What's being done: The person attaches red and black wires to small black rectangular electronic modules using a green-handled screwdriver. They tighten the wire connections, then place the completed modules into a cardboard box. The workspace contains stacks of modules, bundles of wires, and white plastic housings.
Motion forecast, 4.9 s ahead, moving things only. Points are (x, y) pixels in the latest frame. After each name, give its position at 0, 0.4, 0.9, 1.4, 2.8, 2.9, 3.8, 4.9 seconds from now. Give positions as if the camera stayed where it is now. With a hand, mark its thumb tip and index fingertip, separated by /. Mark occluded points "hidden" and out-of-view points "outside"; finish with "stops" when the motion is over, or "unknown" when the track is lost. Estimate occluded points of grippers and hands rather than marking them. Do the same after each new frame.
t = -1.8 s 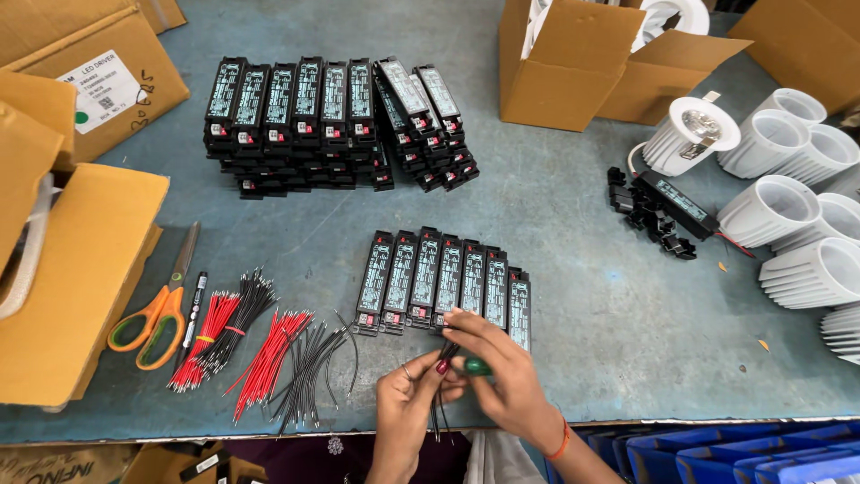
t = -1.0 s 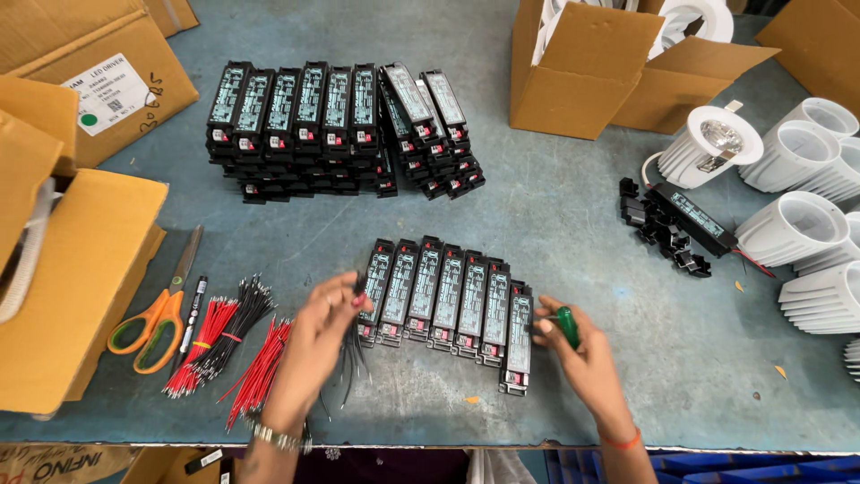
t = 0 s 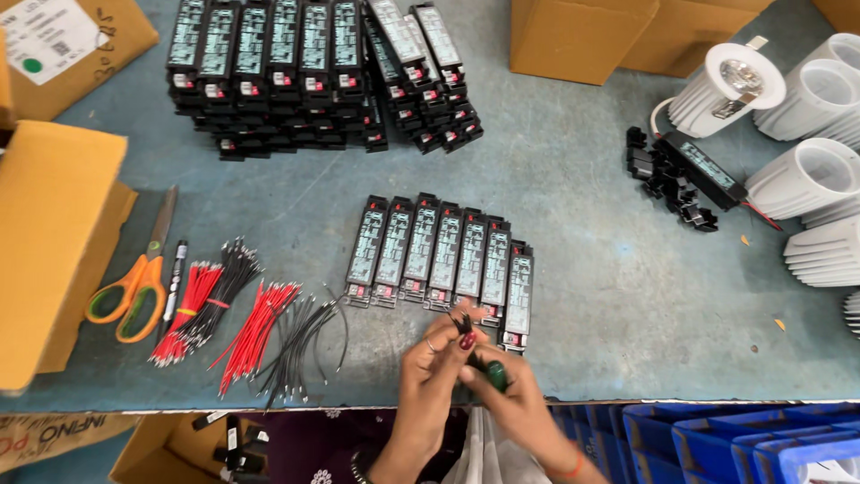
green-handled screwdriver: (493, 374) (495, 385) (562, 360) (581, 347) hidden hidden hidden hidden
small bunch of black wires: (469, 343) (474, 366) (491, 357) (489, 377) (514, 372) stops
left hand: (469, 338)/(486, 339) (461, 348)/(477, 361) (492, 366)/(501, 368) (499, 378)/(495, 378) (509, 382)/(504, 362) (510, 382)/(504, 362) (509, 378)/(504, 359) (497, 386)/(497, 355)
right hand: (465, 372)/(460, 374) (475, 395)/(465, 422) (523, 354)/(520, 349) (561, 339)/(549, 342) (561, 329)/(573, 363) (556, 331)/(571, 362) (556, 337)/(571, 368) (552, 324)/(571, 356)

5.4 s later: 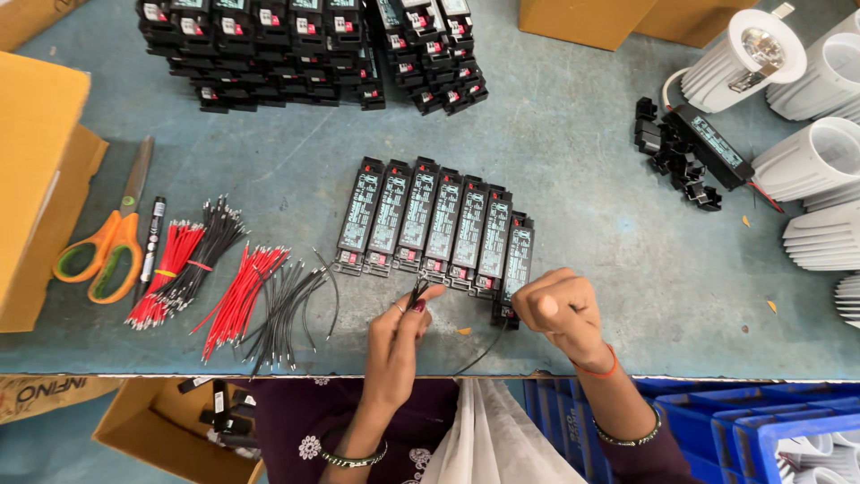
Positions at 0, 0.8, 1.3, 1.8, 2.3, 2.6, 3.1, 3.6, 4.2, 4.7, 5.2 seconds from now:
small bunch of black wires: (414, 298) (431, 312) (498, 325) (495, 316) (492, 314) (487, 315) (360, 266) (374, 279) (385, 283) (409, 296) (449, 307)
left hand: (417, 303)/(441, 291) (458, 314)/(464, 314) (484, 324)/(485, 306) (478, 316)/(481, 299) (474, 314)/(479, 299) (476, 314)/(480, 291) (367, 267)/(378, 255) (399, 277)/(402, 280) (402, 278)/(400, 276) (428, 293)/(427, 286) (447, 310)/(452, 286)
right hand: (546, 303)/(567, 327) (483, 304)/(479, 300) (580, 236)/(561, 288) (547, 243)/(544, 292) (530, 253)/(542, 295) (523, 256)/(537, 296) (524, 250)/(537, 289) (544, 244)/(543, 286) (540, 241)/(545, 281) (537, 235)/(534, 281) (500, 239)/(511, 277)

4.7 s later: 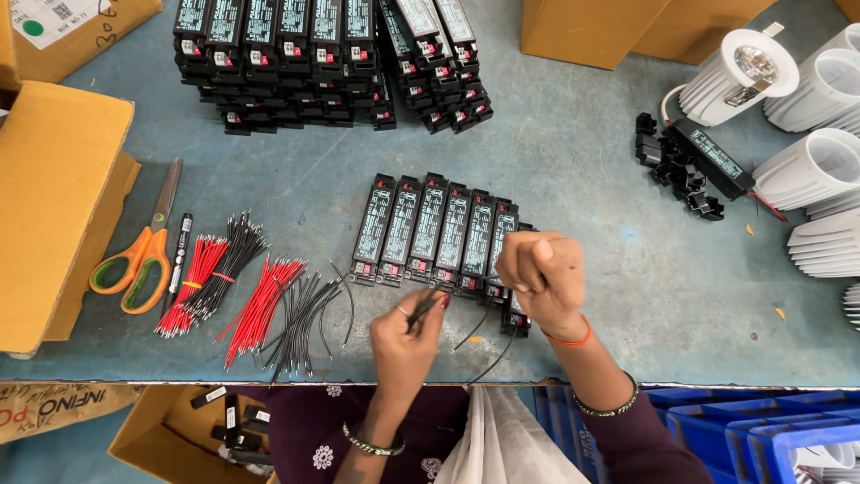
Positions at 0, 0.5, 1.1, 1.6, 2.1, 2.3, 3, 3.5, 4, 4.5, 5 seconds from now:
small bunch of black wires: (423, 308) (462, 318) (475, 311) (467, 305) (370, 280) (379, 277) (427, 295) (450, 309) (452, 306) (450, 303) (400, 296)
left hand: (441, 304)/(440, 298) (459, 321)/(465, 297) (465, 317)/(465, 293) (458, 313)/(461, 290) (377, 287)/(385, 272) (379, 282)/(385, 284) (429, 291)/(429, 280) (445, 308)/(445, 291) (442, 304)/(445, 286) (443, 304)/(443, 281) (404, 288)/(415, 276)
right hand: (544, 245)/(544, 290) (510, 250)/(522, 287) (494, 255)/(517, 289) (495, 256)/(516, 291) (493, 252)/(515, 286) (489, 255)/(512, 285) (484, 223)/(499, 266) (477, 232)/(496, 272) stops

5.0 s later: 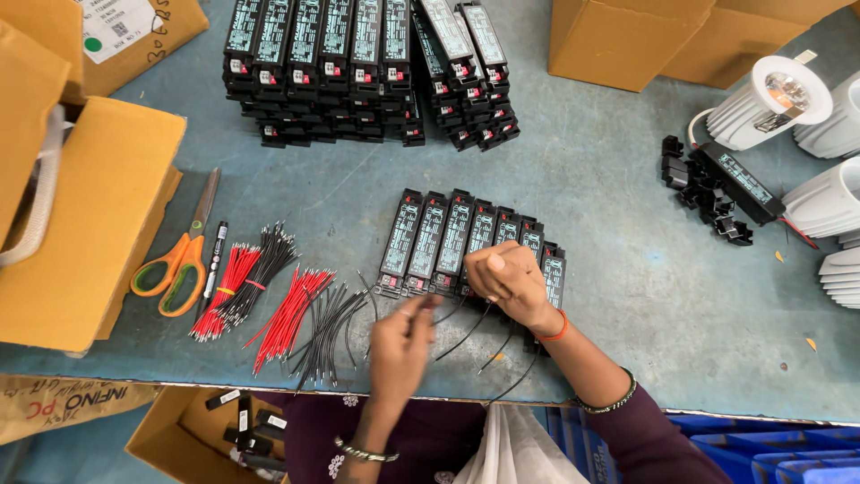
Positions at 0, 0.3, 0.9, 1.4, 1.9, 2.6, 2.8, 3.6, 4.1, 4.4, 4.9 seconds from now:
small bunch of black wires: (421, 315) (364, 288) (382, 311) (417, 299) (421, 299) (423, 298) (426, 300) (345, 289) (394, 312) stops
left hand: (425, 307)/(436, 295) (369, 297)/(375, 288) (405, 304)/(404, 294) (430, 294)/(427, 294) (433, 294)/(428, 300) (433, 292)/(429, 294) (435, 295)/(433, 293) (351, 297)/(363, 284) (407, 302)/(401, 295) stops
right hand: (496, 259)/(513, 295) (490, 262)/(511, 296) (494, 246)/(514, 285) (472, 235)/(487, 274) (466, 236)/(483, 275) (456, 240)/(477, 277) (452, 246)/(475, 281) (456, 245)/(480, 278) (438, 248)/(464, 281) (432, 245)/(456, 279) (422, 244)/(448, 279)

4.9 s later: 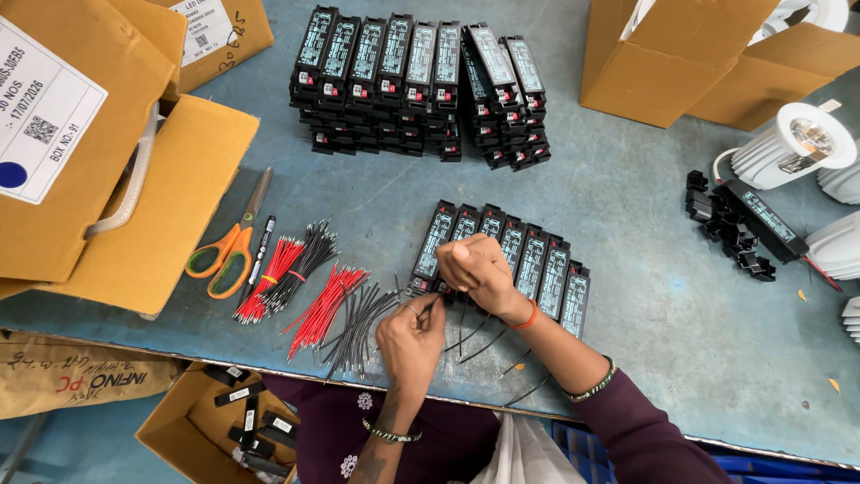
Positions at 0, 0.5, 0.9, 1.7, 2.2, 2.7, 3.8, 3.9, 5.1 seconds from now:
small bunch of black wires: (429, 309) (426, 310) (373, 306) hidden hidden hidden hidden hidden hidden
single black wire: hidden hidden hidden (406, 308) (407, 308) (413, 301) (393, 322) stops
left hand: (439, 301)/(434, 298) (437, 301)/(437, 293) (373, 312)/(371, 313) (412, 301)/(409, 300) (413, 298)/(409, 299) (416, 300)/(414, 300) (319, 300)/(307, 296) (318, 300)/(304, 295) (302, 277)/(305, 261)
right hand: (462, 247)/(481, 284) (458, 250)/(480, 285) (471, 244)/(488, 282) (423, 237)/(447, 272) (423, 239)/(447, 274) (418, 244)/(445, 279) (581, 248)/(596, 286) (590, 249)/(604, 287) (488, 218)/(496, 241)

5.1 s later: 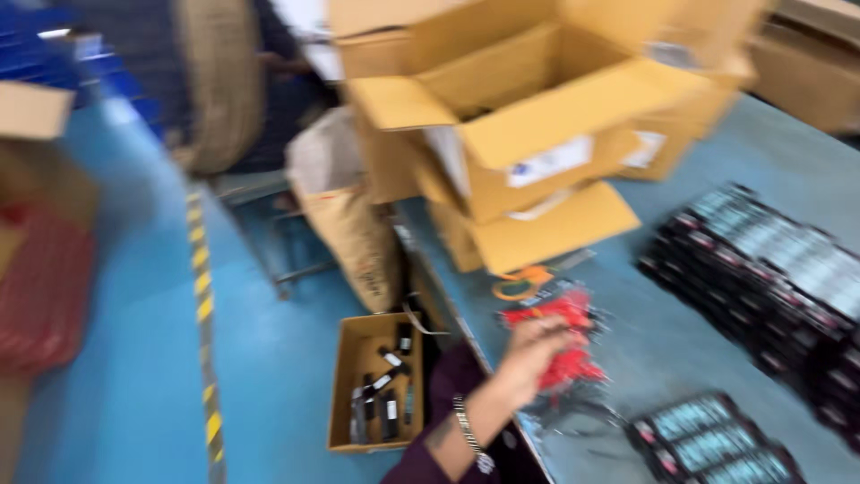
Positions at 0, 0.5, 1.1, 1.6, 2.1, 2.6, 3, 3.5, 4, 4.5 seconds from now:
small bunch of red wires: (564, 343) (576, 340) (594, 358) (615, 368) (595, 379) (571, 392) outside (655, 472) outside outside
left hand: (571, 336)/(581, 328) (573, 326)/(584, 320) (666, 456)/(673, 454) (666, 439)/(669, 438) (623, 420)/(628, 418) outside outside (653, 471)/(671, 483) outside outside

